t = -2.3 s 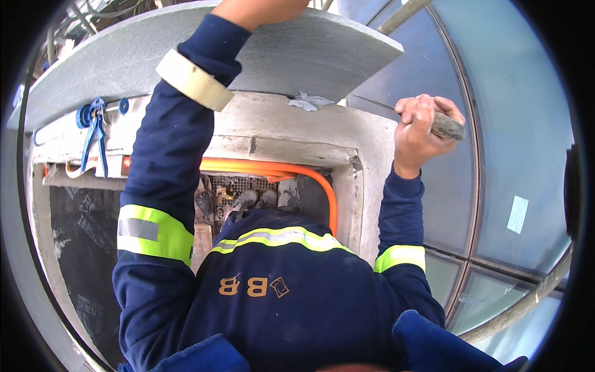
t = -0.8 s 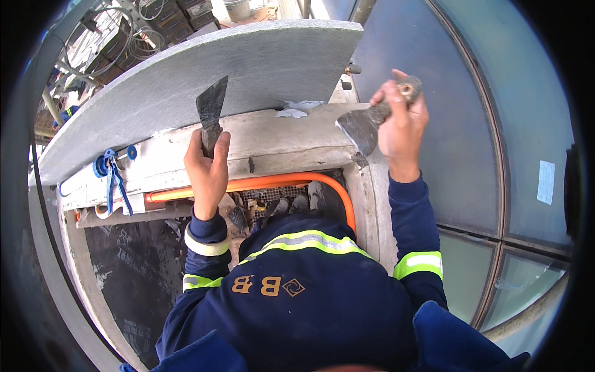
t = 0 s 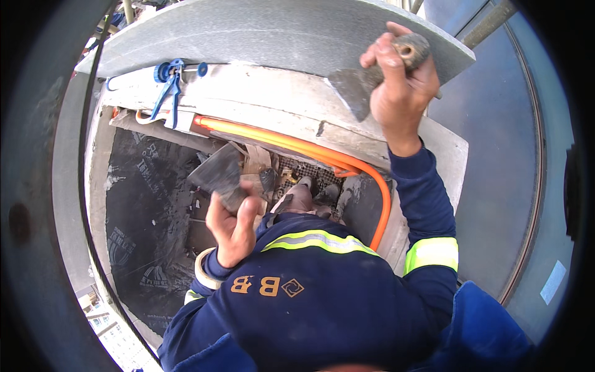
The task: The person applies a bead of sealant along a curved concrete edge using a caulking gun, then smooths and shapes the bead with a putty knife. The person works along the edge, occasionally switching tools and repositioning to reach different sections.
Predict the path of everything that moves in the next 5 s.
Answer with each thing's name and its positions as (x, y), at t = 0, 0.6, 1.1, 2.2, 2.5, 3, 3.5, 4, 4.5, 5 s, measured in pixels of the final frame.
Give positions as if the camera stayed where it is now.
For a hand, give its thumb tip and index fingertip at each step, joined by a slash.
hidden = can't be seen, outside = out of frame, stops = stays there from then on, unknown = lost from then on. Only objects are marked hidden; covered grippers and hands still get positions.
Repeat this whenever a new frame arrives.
wide putty knife: (370, 81) (448, 122) (433, 125) (294, 155) (318, 160) (261, 155) (273, 156) (272, 153) (279, 145) (313, 155)
narrow putty knife: (226, 181) (270, 191) (292, 165) (338, 151) (359, 155) (410, 128) (404, 123) (403, 125) (350, 129) (337, 145)
left hand: (247, 199)/(247, 189) (278, 205)/(274, 196) (294, 188)/(293, 178) (311, 173)/(330, 137) (330, 180)/(341, 145) (277, 167)/(293, 150) (286, 168)/(302, 156) (285, 165)/(302, 156) (279, 165)/(284, 150) (300, 178)/(313, 160)
right hand: (380, 46)/(384, 28) (465, 94)/(469, 80) (464, 109)/(465, 89) (333, 196)/(334, 166) (348, 178)/(347, 167) (409, 148)/(414, 128) (405, 142)/(406, 125) (406, 144)/(407, 126) (373, 136)/(352, 123) (341, 171)/(338, 146)

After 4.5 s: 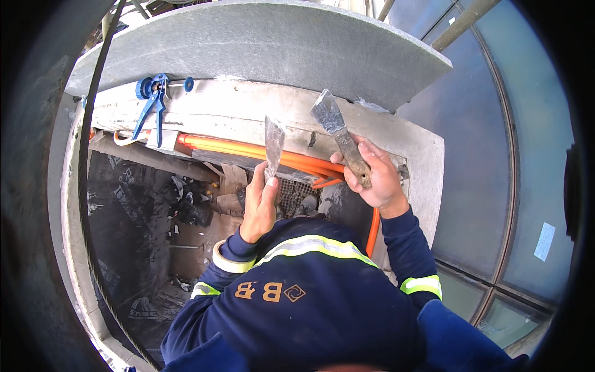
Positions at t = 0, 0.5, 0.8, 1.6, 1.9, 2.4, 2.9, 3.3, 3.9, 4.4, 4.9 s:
wide putty knife: (272, 158) (309, 164) (258, 139) (129, 119) (122, 119) (166, 180) (206, 185) (216, 204) (241, 177) (201, 191) (157, 202)
narrow putty knife: (341, 137) (333, 153) (327, 144) (321, 143) (316, 144) (235, 106) (168, 145) (213, 128) (359, 141) (388, 142) (388, 157)
blue and silver caulking gun: (133, 90) (133, 90) (133, 90) (133, 90) (135, 91) (182, 131) (201, 143) (271, 140) (357, 122) (336, 122) (336, 122)
left hand: (275, 178)/(276, 162) (300, 187)/(307, 170) (263, 164)/(262, 147) (137, 120)/(127, 124) (135, 122)/(125, 127) (183, 181)/(171, 181) (211, 197)/(200, 188) (250, 214)/(245, 210) (269, 192)/(270, 196) (225, 184)/(224, 194) (165, 198)/(167, 196)
right hand: (364, 142)/(342, 132) (340, 176)/(332, 154) (341, 167)/(336, 145) (324, 163)/(327, 135) (320, 164)/(322, 139) (260, 128)/(254, 106) (182, 137)/(180, 121) (245, 139)/(243, 119) (372, 149)/(373, 124) (390, 148)/(402, 132) (394, 169)/(391, 143)

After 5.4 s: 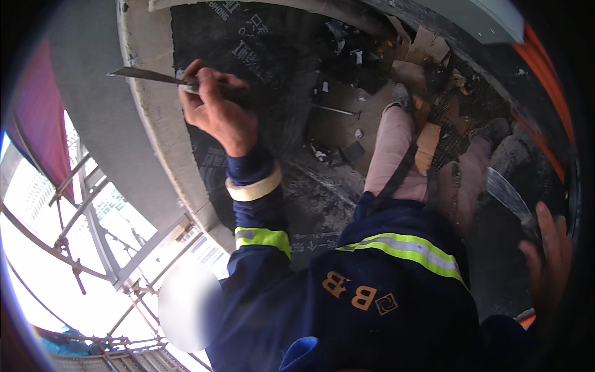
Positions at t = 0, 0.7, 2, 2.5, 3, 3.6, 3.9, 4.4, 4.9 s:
wide putty knife: (181, 83) (222, 10) outside outside outside outside outside outside hidden
narrow putty knife: hidden hidden hidden outside (82, 6) hidden hidden hidden hidden
left hand: (203, 70)/(200, 61) (258, 61)/(245, 26) outside outside outside outside outside outside unknown

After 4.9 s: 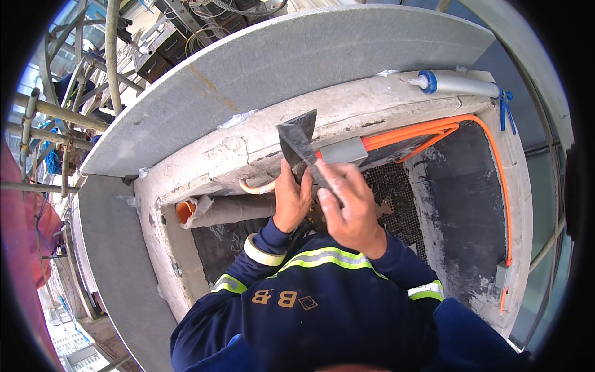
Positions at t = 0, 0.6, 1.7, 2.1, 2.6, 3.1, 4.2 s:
wide putty knife: (298, 151) (290, 146) (253, 192) (272, 175) (272, 162) (245, 183) (277, 178)
narrow putty knife: (311, 158) (293, 165) (421, 161) (420, 145) (407, 147) (379, 143) (256, 192)
left hand: (310, 170)/(301, 159) (307, 171)/(301, 157) (269, 201)/(265, 198) (287, 192)/(283, 184) (289, 181)/(284, 178) (266, 196)/(259, 188) (274, 192)/(277, 174)
right hand: (329, 193)/(324, 165) (313, 188)/(305, 157) (427, 172)/(422, 163) (428, 146)/(414, 145) (404, 151)/(396, 153) (369, 156)/(378, 146) (289, 194)/(287, 189)

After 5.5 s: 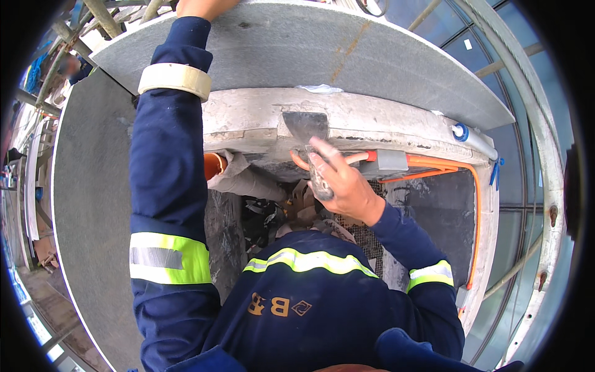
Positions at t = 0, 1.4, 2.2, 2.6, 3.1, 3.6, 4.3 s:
wide putty knife: (312, 147) (302, 122) (336, 123) (364, 122) (299, 120) (311, 120) (329, 118)
right hand: (315, 189)/(310, 161) (291, 166)/(284, 158) (327, 166)/(329, 159) (347, 157)/(354, 153) (283, 180)/(289, 159) (290, 171)/(300, 150) (324, 165)/(330, 152)

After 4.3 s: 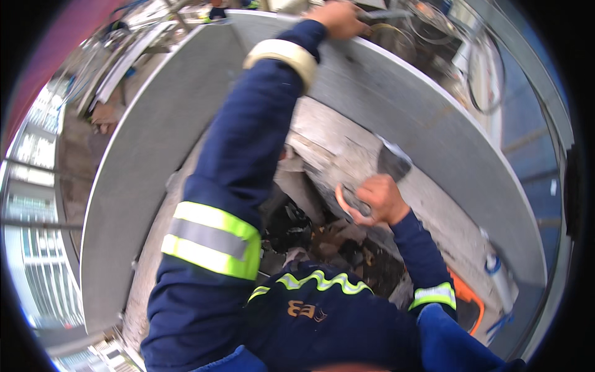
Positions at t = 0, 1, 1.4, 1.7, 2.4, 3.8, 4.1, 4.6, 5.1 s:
wide putty knife: (383, 175) (400, 184) (408, 193) (418, 202) (377, 168) (426, 228) (418, 231) (426, 224) (444, 208)
left hand: (360, 31)/(354, 24) (334, 22)/(337, 20) (336, 23)/(341, 23) (349, 25)/(348, 22) (350, 25)/(348, 24) (375, 33)/(372, 28) (371, 32)/(370, 26) (366, 29)/(362, 23) (359, 21)/(350, 18)
right hand: (354, 210)/(365, 202) (368, 222)/(382, 213) (372, 228)/(386, 220) (377, 231)/(393, 223) (334, 198)/(351, 191) (402, 224)/(408, 231) (392, 228)/(399, 234) (416, 220)/(428, 223) (489, 199)/(486, 185)

